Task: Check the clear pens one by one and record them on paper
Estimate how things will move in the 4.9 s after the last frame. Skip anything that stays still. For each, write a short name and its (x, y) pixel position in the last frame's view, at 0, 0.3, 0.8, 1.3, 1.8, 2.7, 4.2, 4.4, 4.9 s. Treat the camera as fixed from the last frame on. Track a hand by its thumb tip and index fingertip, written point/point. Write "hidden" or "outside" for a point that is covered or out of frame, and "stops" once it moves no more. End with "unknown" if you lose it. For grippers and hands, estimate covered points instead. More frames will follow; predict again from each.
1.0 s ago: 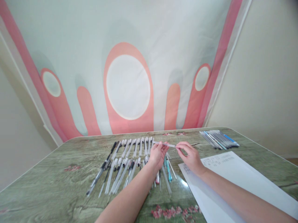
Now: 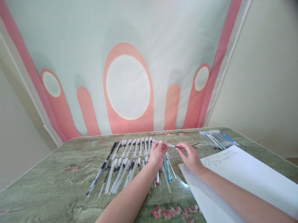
right hand: (179, 149)/(177, 147) (179, 150)/(177, 147) (179, 150)/(177, 148) (179, 150)/(177, 147) (179, 149)/(178, 146) (179, 147)/(178, 149) (181, 145)/(180, 151) stops

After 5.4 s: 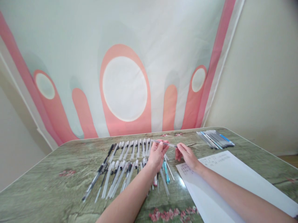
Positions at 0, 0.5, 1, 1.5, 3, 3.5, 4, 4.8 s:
clear pen: (166, 144) (166, 143) (179, 147) (187, 139) (223, 159) stops
left hand: (163, 142)/(162, 142) (164, 142)/(163, 142) (180, 151)/(184, 153) (206, 197)/(208, 195) (205, 193)/(203, 191) stops
right hand: (179, 145)/(177, 151) (178, 146)/(176, 148) (182, 144)/(172, 141) (192, 133)/(181, 137) (210, 161)/(209, 162) (209, 161)/(212, 165) stops

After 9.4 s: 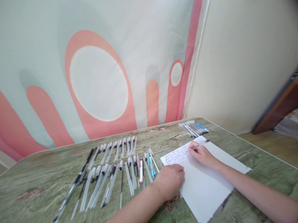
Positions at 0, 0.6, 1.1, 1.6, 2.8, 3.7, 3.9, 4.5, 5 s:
clear pen: (198, 146) (198, 146) (198, 145) (199, 144) (169, 147) (168, 147) (168, 147) (169, 155) (167, 156)
left hand: (185, 179)/(185, 178) (184, 179)/(185, 177) (184, 179)/(185, 177) (182, 182)/(183, 180) (151, 153)/(151, 154) (151, 154)/(150, 155) (152, 154)/(151, 155) (152, 141)/(154, 144) (153, 144)/(155, 144)
right hand: (189, 149)/(191, 152) (189, 149)/(191, 152) (190, 149)/(191, 152) (189, 148)/(190, 148) (166, 147)/(164, 145) (166, 147)/(163, 146) (166, 147)/(163, 146) (165, 156)/(163, 149) (165, 157)/(159, 147)

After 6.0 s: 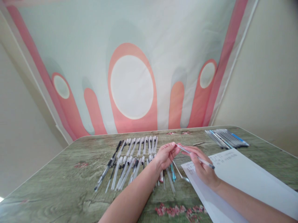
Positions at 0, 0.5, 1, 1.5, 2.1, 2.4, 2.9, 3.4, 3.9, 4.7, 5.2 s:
clear pen: (195, 156) (195, 156) (194, 156) (196, 154) (195, 154) (195, 154) (191, 159) (192, 159) (192, 157) (185, 153) (186, 153)
clear pen cap: hidden hidden hidden hidden hidden (171, 149) (171, 144) (175, 145) (178, 143) (172, 141) (173, 142)
left hand: (175, 144)/(176, 145) (175, 144)/(176, 145) (175, 144)/(176, 145) (175, 143)/(176, 143) (174, 156)/(173, 147) (175, 152)/(173, 142) (173, 144)/(168, 140) (175, 145)/(171, 141) (183, 148)/(175, 141) (181, 145)/(169, 138) (183, 146)/(171, 139)
right hand: (192, 156)/(185, 149) (191, 155)/(184, 148) (191, 156)/(184, 150) (192, 154)/(186, 148) (192, 153)/(186, 147) (191, 154)/(186, 148) (188, 160)/(184, 155) (188, 160)/(184, 154) (189, 158)/(184, 152) (187, 159)/(185, 153) (189, 160)/(186, 155)

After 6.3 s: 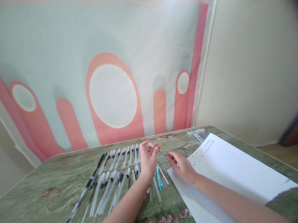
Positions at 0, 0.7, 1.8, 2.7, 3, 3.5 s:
clear pen: (163, 154) (177, 142) (192, 137) hidden hidden hidden
clear pen cap: (152, 146) (177, 132) (187, 134) hidden hidden hidden
left hand: (158, 147)/(150, 142) (214, 218)/(199, 194) (206, 215)/(205, 198) (167, 176)/(167, 177) (152, 164)/(153, 162) (162, 173)/(157, 171)
right hand: (170, 160)/(166, 156) (177, 147)/(176, 148) (194, 142)/(196, 141) (162, 163)/(161, 162) (161, 167)/(161, 165) (163, 170)/(164, 167)

